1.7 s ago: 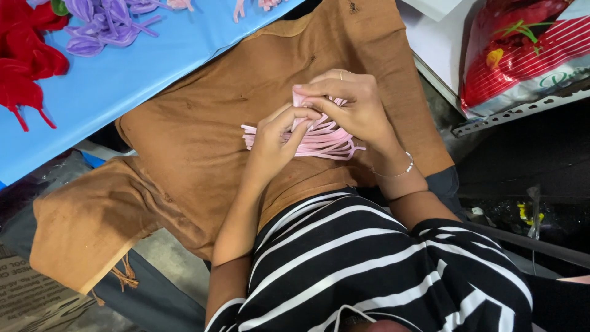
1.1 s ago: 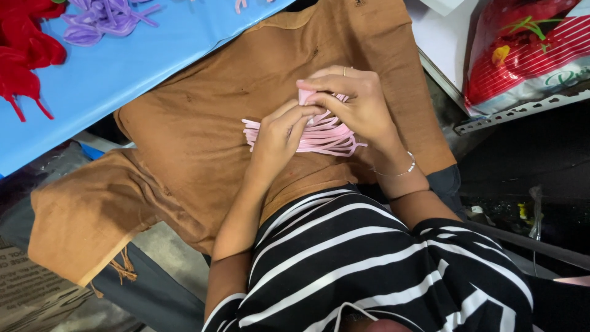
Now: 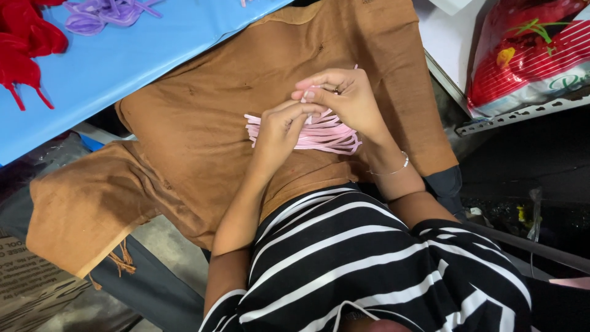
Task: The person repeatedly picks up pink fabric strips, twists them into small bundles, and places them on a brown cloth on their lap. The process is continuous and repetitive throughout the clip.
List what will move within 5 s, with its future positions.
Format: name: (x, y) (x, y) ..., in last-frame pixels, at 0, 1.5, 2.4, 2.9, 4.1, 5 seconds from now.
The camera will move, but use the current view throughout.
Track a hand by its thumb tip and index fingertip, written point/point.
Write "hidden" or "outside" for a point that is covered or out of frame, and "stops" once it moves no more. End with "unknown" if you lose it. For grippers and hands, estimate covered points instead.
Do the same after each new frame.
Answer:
folded pink strip bundle: (308, 103) (307, 96) (295, 92) (244, 82) (279, 94) (294, 103)
single pink fuzzy strip: hidden (336, 102) (375, 93) (378, 86) (292, 99) (312, 99)
left hand: (308, 112)/(324, 111) (320, 109)/(327, 108) (304, 109)/(307, 106) (263, 92)/(265, 90) (297, 104)/(302, 106) (303, 118)/(310, 116)
right hand: (302, 96)/(295, 84) (322, 112)/(324, 95) (475, 47)/(472, 52) (427, 72)/(419, 74) (320, 122)/(317, 122) (318, 98)/(316, 91)

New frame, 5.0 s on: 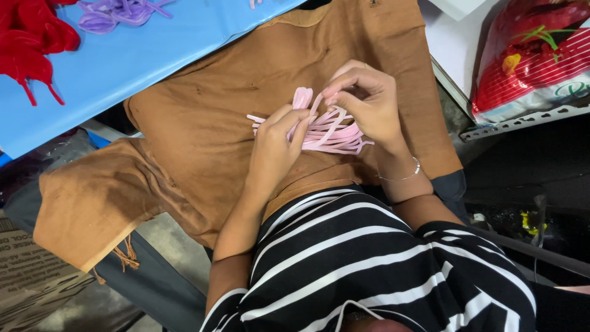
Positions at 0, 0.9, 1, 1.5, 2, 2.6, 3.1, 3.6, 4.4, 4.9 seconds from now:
folded pink strip bundle: (301, 103) (285, 95) (284, 95) (253, 87) (260, 91) (253, 89) (254, 88) (253, 86) (259, 84) (294, 96)
single pink fuzzy strip: (319, 100) (307, 109) (309, 110) (299, 110) (297, 117) (292, 117) (293, 123) (294, 117) (291, 120) (314, 111)
left hand: (310, 119)/(316, 116) (293, 99)/(299, 89) (290, 100)/(295, 90) (254, 92)/(263, 83) (269, 99)/(275, 90) (262, 93)/(267, 85) (260, 91)/(267, 84) (257, 88)/(265, 82) (273, 92)/(279, 84) (306, 107)/(316, 97)
right hand: (325, 99)/(323, 92) (312, 132)/(306, 119) (312, 133)/(310, 114) (326, 122)/(322, 130) (323, 127)/(319, 123) (318, 133)/(314, 128) (321, 139)/(313, 128) (324, 130)/(320, 113) (309, 138)/(300, 123) (317, 116)/(314, 110)

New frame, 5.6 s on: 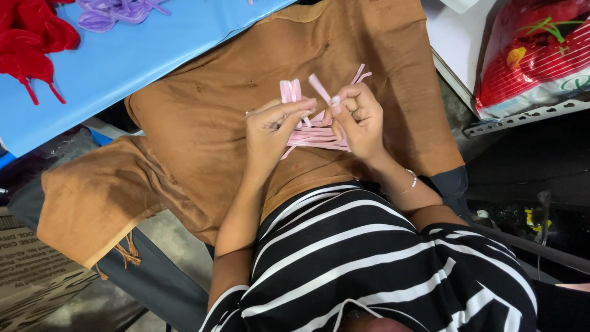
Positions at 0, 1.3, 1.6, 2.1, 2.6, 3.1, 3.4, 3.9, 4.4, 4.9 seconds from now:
folded pink strip bundle: (291, 96) (311, 130) (316, 140) (320, 143) (334, 144) (332, 139) (312, 106) (316, 113) (315, 117) (310, 115)
single pink fuzzy strip: (322, 91) (332, 124) (324, 125) (358, 89) (368, 97) (361, 90) (345, 52) (360, 67) (351, 64) (349, 66)
left hand: (311, 111)/(316, 100) (318, 145)/(335, 147) (326, 149)/(342, 152) (327, 138)/(340, 138) (337, 138)/(353, 134) (334, 135)/(348, 130) (311, 118)/(325, 111) (315, 123)/(329, 117) (317, 124)/(331, 120) (311, 121)/(324, 122)
right hand: (335, 105)/(335, 98) (325, 127)/(314, 125) (319, 124)/(315, 127) (396, 29)/(380, 44) (431, 22)/(411, 40) (432, 21)/outside (317, 108)/(306, 85) (322, 106)/(315, 100) (318, 106)/(313, 103) (312, 103)/(307, 103)

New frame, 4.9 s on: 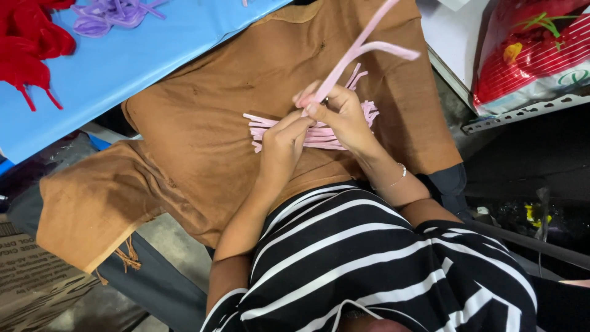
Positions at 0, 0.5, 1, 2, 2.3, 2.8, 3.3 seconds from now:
folded pink strip bundle: (305, 114) (308, 117) (294, 116) (260, 107) (264, 116) (283, 142) (292, 165)
single pink fuzzy strip: (343, 65) (340, 62) (340, 73) (336, 132) (341, 126) (307, 139) (305, 75)
left hand: (307, 121)/(319, 121) (311, 123)/(324, 121) (310, 113)/(312, 107) (293, 110)/(296, 114) (293, 120)/(299, 116) (298, 139)/(300, 142) (300, 151)/(304, 151)
right hand: (307, 103)/(302, 102) (310, 97)/(305, 95) (330, 81)/(323, 82) (310, 117)/(305, 129) (312, 119)/(313, 129) (317, 144)/(310, 139) (312, 133)/(303, 131)

